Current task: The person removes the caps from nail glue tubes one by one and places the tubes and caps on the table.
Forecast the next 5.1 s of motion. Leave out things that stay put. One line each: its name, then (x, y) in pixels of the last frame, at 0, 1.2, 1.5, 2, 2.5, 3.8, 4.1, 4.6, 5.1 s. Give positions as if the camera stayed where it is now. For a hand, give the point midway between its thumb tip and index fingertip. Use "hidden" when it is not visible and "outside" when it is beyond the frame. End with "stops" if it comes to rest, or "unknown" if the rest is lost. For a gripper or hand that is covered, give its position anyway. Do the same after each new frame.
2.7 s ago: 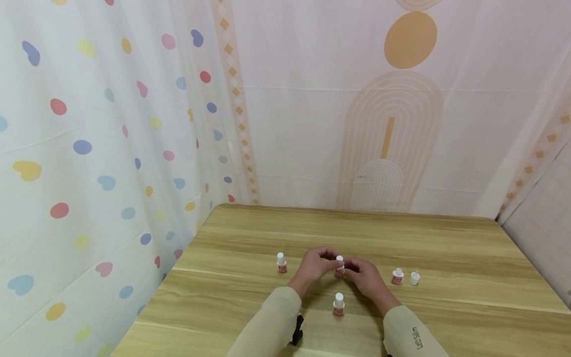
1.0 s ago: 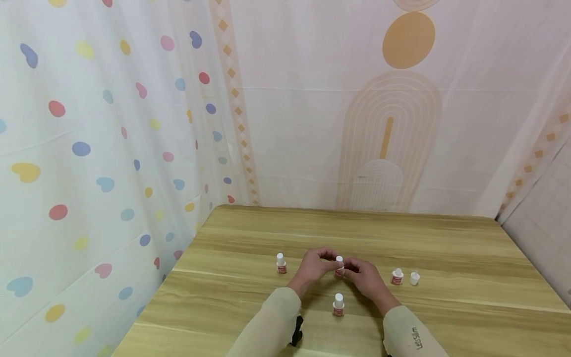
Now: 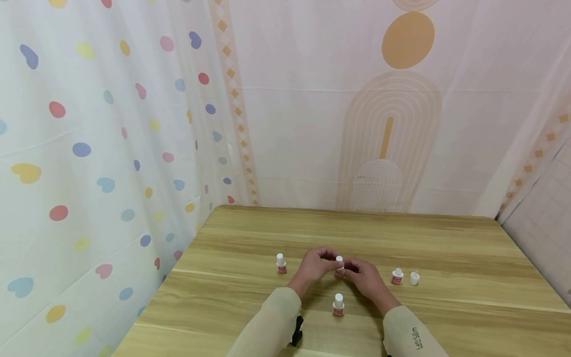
white nail glue cap with brush: (339, 259) (339, 259) (339, 259) (339, 259) (340, 259) (339, 253) (338, 251) (332, 250) (328, 252)
left hand: (328, 259) (328, 259) (328, 259) (328, 259) (328, 259) (328, 253) (327, 251) (322, 250) (318, 252)

